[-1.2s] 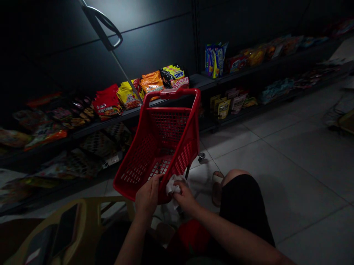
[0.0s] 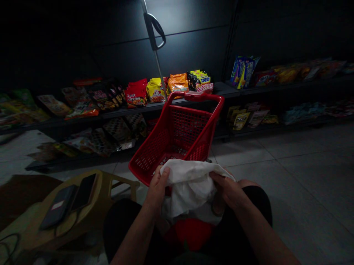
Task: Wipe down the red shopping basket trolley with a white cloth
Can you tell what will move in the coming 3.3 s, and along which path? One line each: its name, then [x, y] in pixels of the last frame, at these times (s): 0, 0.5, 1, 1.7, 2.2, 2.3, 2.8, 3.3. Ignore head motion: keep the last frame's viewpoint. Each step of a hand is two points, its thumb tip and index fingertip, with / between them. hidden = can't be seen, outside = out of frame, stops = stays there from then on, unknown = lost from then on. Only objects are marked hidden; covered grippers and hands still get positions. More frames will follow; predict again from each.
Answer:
white cloth: [191, 184] [196, 184] [186, 180] [197, 177] [181, 202] [189, 189] [186, 190] [191, 163]
left hand: [168, 168]/[170, 168] [179, 177]/[169, 160] [165, 170]/[153, 155] [163, 176]/[165, 173] [185, 173]/[179, 157] [173, 169]/[174, 156] [180, 174]/[174, 167] [180, 165]/[182, 161]
right hand: [210, 175]/[207, 168] [220, 161]/[211, 158] [217, 171]/[213, 165] [224, 183]/[221, 182] [182, 184]/[181, 167] [189, 171]/[190, 170] [192, 182]/[188, 175] [189, 169]/[189, 164]

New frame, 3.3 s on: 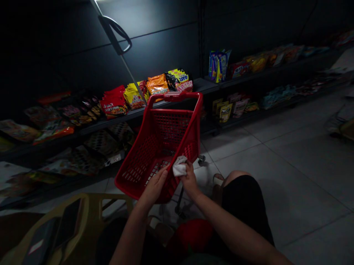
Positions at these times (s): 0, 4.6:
left hand: [166, 171]/[170, 166] [159, 176]/[163, 170]

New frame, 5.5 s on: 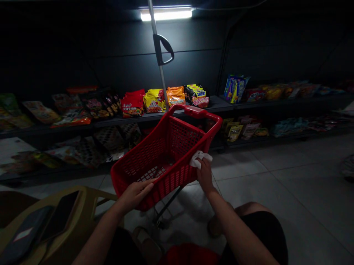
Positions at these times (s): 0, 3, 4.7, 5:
white cloth: [200, 158] [192, 155] [204, 151] [156, 196]
left hand: [154, 185]/[160, 178] [177, 165]/[179, 169] unknown
right hand: [198, 167]/[195, 159] [186, 163]/[186, 160] [195, 162]/[192, 156] [152, 205]/[148, 203]

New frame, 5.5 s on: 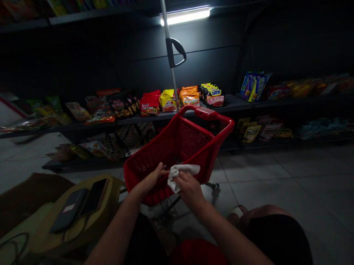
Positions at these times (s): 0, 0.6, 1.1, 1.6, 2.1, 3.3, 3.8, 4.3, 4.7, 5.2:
red shopping basket trolley: [176, 155] [174, 156] [175, 154] [177, 150] [176, 154] [182, 154] [183, 156] [186, 153] [186, 153] [182, 156]
white cloth: [181, 174] [181, 175] [193, 161] [160, 209] [207, 148] [225, 168] [233, 148] [201, 163] [243, 144] [222, 153]
left hand: [164, 164]/[176, 175] [160, 163]/[177, 172] [163, 162]/[180, 170] [172, 162]/[185, 167] [176, 172]/[182, 168] [169, 170]/[174, 170] [165, 170]/[171, 173] [188, 158]/[185, 170] [183, 161]/[180, 170] [177, 161]/[173, 171]
right hand: [177, 184]/[173, 180] [177, 185]/[173, 182] [188, 172]/[184, 169] [156, 222]/[154, 220] [208, 154]/[204, 151] [221, 173]/[222, 165] [238, 154]/[229, 155] [195, 169]/[193, 167] [252, 151]/[243, 148] [219, 162]/[211, 157]

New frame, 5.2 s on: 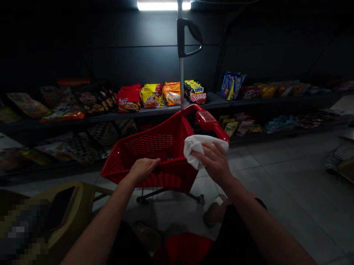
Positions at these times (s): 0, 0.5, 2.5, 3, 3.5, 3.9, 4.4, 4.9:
red shopping basket trolley: [164, 154] [162, 154] [144, 163] [147, 161] [147, 162] [147, 160] [150, 158] [151, 157]
white cloth: [201, 149] [191, 178] [168, 127] [167, 133] [167, 161] [171, 164] [198, 164] [186, 119]
left hand: [159, 160]/[155, 170] [161, 160]/[158, 168] [153, 163]/[147, 176] [154, 164]/[148, 176] [149, 166]/[141, 177] [150, 162]/[141, 172] [155, 156]/[157, 165] [160, 161]/[161, 173]
right hand: [199, 158]/[192, 154] [194, 184]/[186, 180] [173, 130]/[170, 129] [173, 135]/[171, 136] [176, 165]/[168, 166] [176, 184]/[169, 184] [199, 179]/[195, 176] [195, 117]/[189, 121]

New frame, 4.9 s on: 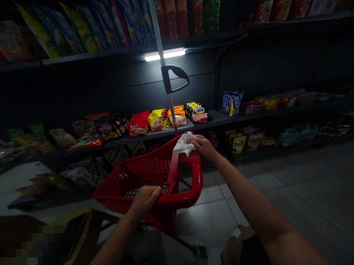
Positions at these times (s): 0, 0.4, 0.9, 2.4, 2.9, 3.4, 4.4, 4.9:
red shopping basket trolley: [153, 183] [151, 180] [152, 176] [159, 169] [161, 167] [163, 173] [163, 172] [168, 174]
white cloth: [185, 144] [192, 145] [188, 155] [174, 197] [170, 206] [168, 234] [189, 155] [203, 144]
left hand: [161, 187]/[163, 200] [154, 185]/[157, 198] [155, 184]/[156, 197] [158, 175]/[156, 185] [159, 175]/[157, 185] [154, 185]/[152, 198] [156, 193]/[160, 205] [147, 196]/[152, 209]
right hand: [192, 141]/[188, 144] [198, 148]/[197, 148] [195, 164]/[193, 163] [163, 214]/[158, 208] [167, 221]/[162, 213] [169, 240]/[163, 235] [186, 173]/[184, 172] [206, 149]/[203, 152]

